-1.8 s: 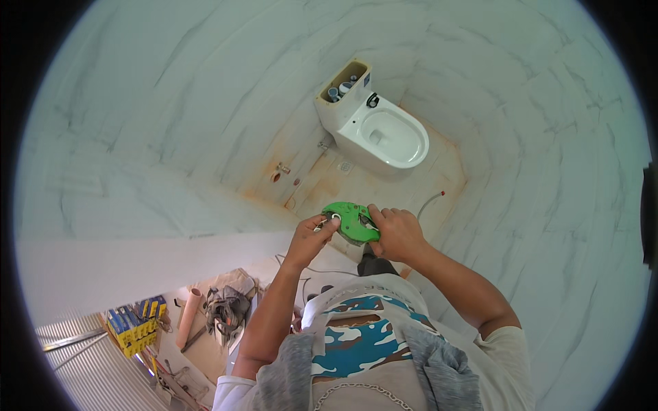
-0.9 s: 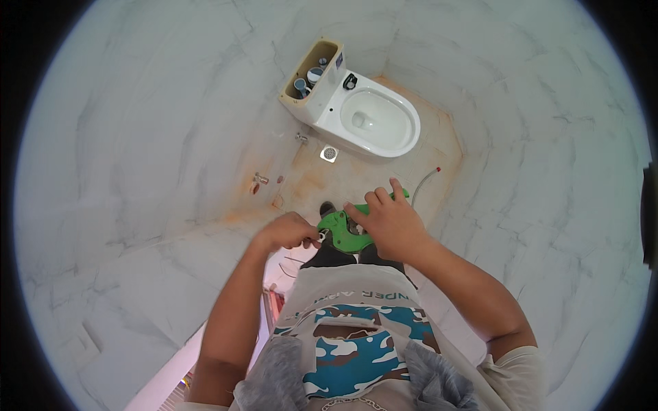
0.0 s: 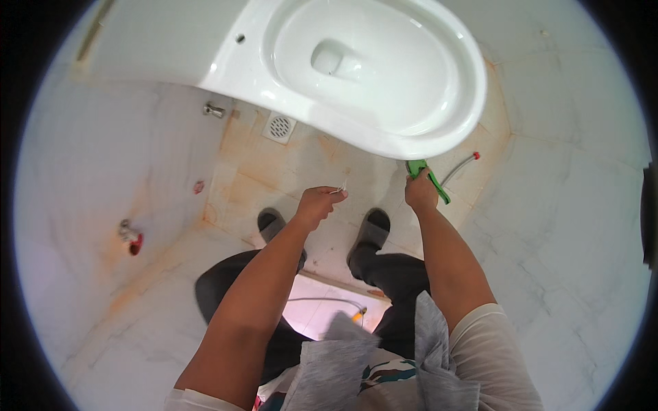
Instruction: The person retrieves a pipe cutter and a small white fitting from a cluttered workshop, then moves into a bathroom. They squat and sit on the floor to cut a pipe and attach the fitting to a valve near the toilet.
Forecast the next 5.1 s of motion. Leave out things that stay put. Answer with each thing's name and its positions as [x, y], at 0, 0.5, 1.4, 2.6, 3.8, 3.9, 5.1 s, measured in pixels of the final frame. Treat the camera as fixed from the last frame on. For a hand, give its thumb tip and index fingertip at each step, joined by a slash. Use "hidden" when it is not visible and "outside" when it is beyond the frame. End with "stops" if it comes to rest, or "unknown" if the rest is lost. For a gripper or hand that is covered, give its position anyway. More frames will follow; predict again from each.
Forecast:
short white plastic pipe: [335, 192] [331, 197] [327, 204] stops
small white plastic ring: [343, 188] [349, 164] [343, 157] [331, 154] [324, 145] [322, 147] [271, 98]
left hand: [346, 192]/[341, 197] [347, 166]/[349, 167] [341, 165]/[341, 166] [323, 152]/[327, 152] [315, 147]/[315, 142] [310, 145]/[310, 143] [266, 99]/[266, 101]
right hand: [410, 179]/[428, 172] [355, 166]/[358, 170] [345, 159]/[346, 160] [334, 151]/[337, 155] [329, 141]/[327, 143] [327, 143]/[325, 147] [452, 258]/[451, 257]

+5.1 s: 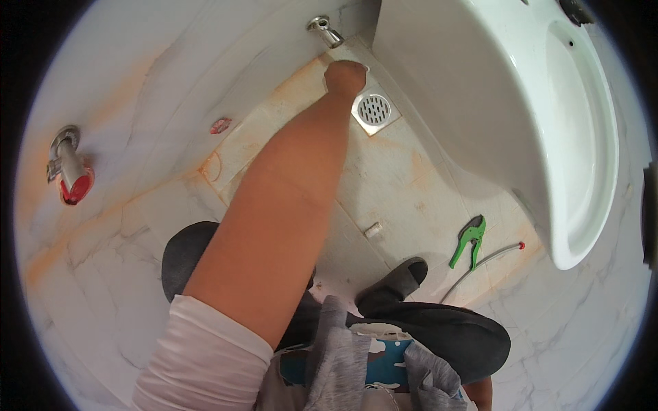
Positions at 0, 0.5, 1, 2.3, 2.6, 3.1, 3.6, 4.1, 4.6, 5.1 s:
green pipe cutter: [471, 237] [471, 237] [471, 237] [471, 237] [471, 237] [469, 236] [461, 248] [481, 248] [462, 241] [460, 240]
short white plastic pipe: [373, 230] [373, 230] [373, 230] [373, 230] [373, 230] [375, 224] [442, 208] [449, 229] [444, 221] [435, 214]
left hand: [362, 68]/[357, 69] [361, 55]/[353, 55] [360, 55]/[360, 54] [367, 60]/[364, 65] [357, 65]/[354, 62] [381, 231]/[373, 213] [436, 202]/[434, 201] [448, 231]/[448, 223] [443, 215]/[442, 205] [439, 219]/[433, 215]
right hand: [454, 328]/[451, 326] [448, 321]/[446, 314] [448, 311]/[449, 313] [450, 312]/[450, 313] [455, 305]/[457, 307] [452, 247]/[485, 233] [462, 253]/[453, 244] [464, 265]/[466, 234] [449, 255]/[446, 239] [444, 260]/[443, 239]

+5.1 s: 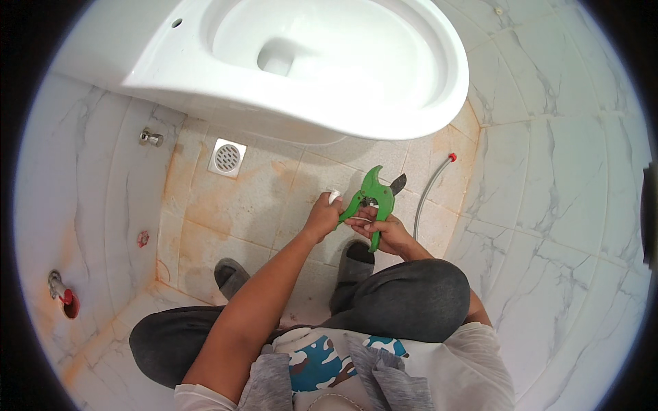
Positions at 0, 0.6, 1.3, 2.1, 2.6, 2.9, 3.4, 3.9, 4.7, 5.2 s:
green pipe cutter: [372, 199] [362, 214] [354, 210] [347, 208] [347, 207] [346, 208] [344, 208] [341, 209] [334, 205] [330, 208]
short white plastic pipe: [333, 196] [339, 196] [338, 198] [332, 198] [331, 196] [331, 197] [330, 198] [326, 199] [317, 192] [314, 194]
left hand: [341, 197]/[339, 198] [344, 198]/[339, 199] [341, 201]/[339, 199] [337, 198]/[335, 199] [338, 196]/[335, 198] [339, 197]/[336, 200] [336, 198]/[336, 196] [334, 200]/[333, 199] [316, 169]/[336, 173] [324, 178]/[329, 181]
right hand: [367, 227]/[355, 211] [366, 235]/[361, 202] [365, 229]/[360, 195] [363, 227]/[355, 191] [364, 227]/[355, 191] [364, 228]/[354, 192] [362, 230]/[352, 193] [362, 231]/[351, 194] [357, 224]/[344, 185] [351, 226]/[340, 191]

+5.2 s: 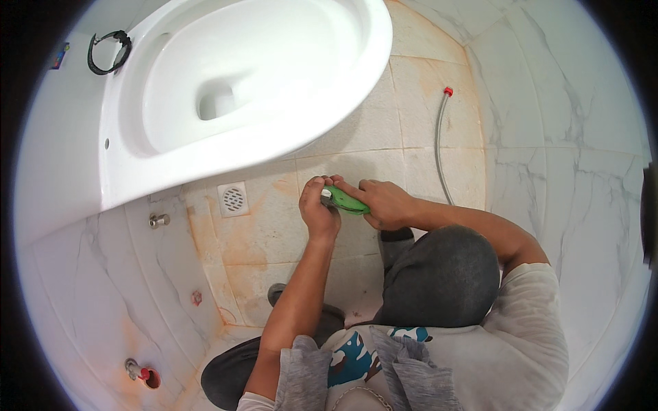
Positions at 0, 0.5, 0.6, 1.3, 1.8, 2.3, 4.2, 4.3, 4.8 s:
green pipe cutter: [347, 200] [346, 199] [346, 198] [343, 193] stops
short white plastic pipe: [326, 194] [323, 191] [323, 191] [321, 184] [321, 183] stops
left hand: [318, 180]/[325, 181] [312, 175]/[321, 179] [309, 174]/[319, 179] [316, 178]/[326, 167] [312, 171]/[320, 169] [311, 171]/[319, 170] [308, 167]/[314, 166] stops
right hand: [369, 213]/[343, 184] [365, 210]/[341, 180] [364, 210]/[340, 179] [367, 206]/[342, 170] [358, 208]/[348, 178] [349, 209]/[362, 193] [357, 204]/[359, 185] stops

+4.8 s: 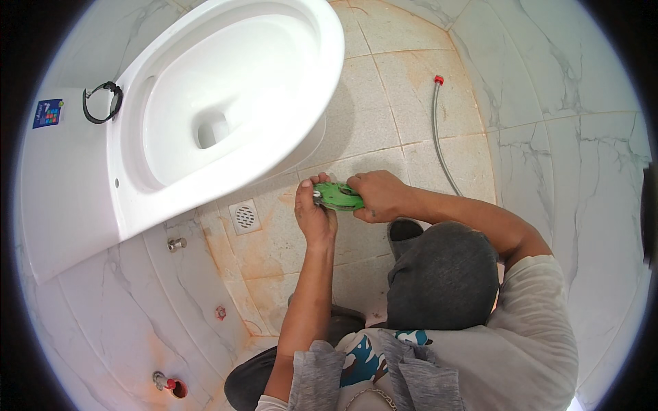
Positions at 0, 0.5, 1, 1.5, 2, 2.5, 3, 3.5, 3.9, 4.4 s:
green pipe cutter: [341, 196] [343, 195] [342, 196] [343, 196] [367, 187] [416, 186] stops
short white plastic pipe: [316, 194] [318, 193] [318, 193] [317, 194] [341, 198] [351, 205] [360, 212] [368, 218] stops
small white plastic ring: hidden hidden hidden hidden [348, 185] [401, 179] [401, 184] hidden hidden hidden
left hand: [306, 181]/[312, 180] [305, 179]/[313, 178] [307, 180]/[313, 178] [306, 181]/[314, 180] [328, 178]/[343, 177] [381, 221]/[378, 224] [392, 202]/[381, 198] [360, 195]/[360, 193] [228, 208]/[231, 209] [218, 196]/[219, 194]
right hand: [358, 210]/[358, 190] [360, 210]/[359, 189] [360, 209]/[355, 185] [362, 211]/[357, 191] [386, 199]/[385, 178] [431, 200]/[431, 176] [439, 199]/[431, 164] [433, 197]/[428, 162] [428, 195]/[435, 157] [477, 181]/[481, 161]

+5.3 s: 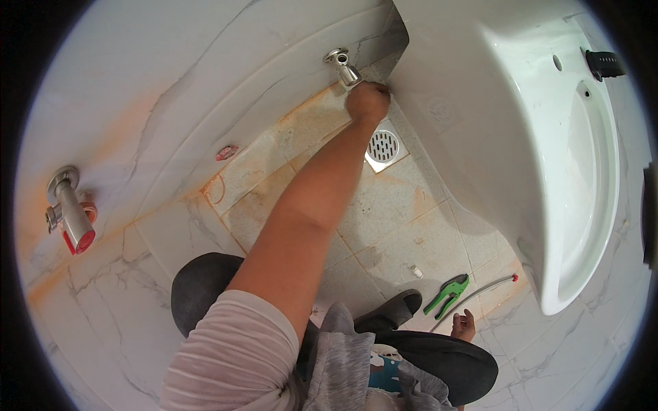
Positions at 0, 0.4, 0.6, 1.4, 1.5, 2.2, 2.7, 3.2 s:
left hand: [385, 93]/[384, 91] [383, 97]/[384, 92] [382, 97]/[385, 92] [386, 95]/[386, 95] [385, 96]/[383, 98] [482, 131]/[451, 94] unknown
right hand: [456, 315]/[465, 310] [457, 315]/[464, 312] [457, 317]/[464, 314] [457, 317]/[464, 315] [458, 318]/[466, 316] [619, 228]/[631, 212] [605, 155]/[608, 157] [599, 140]/[604, 140]

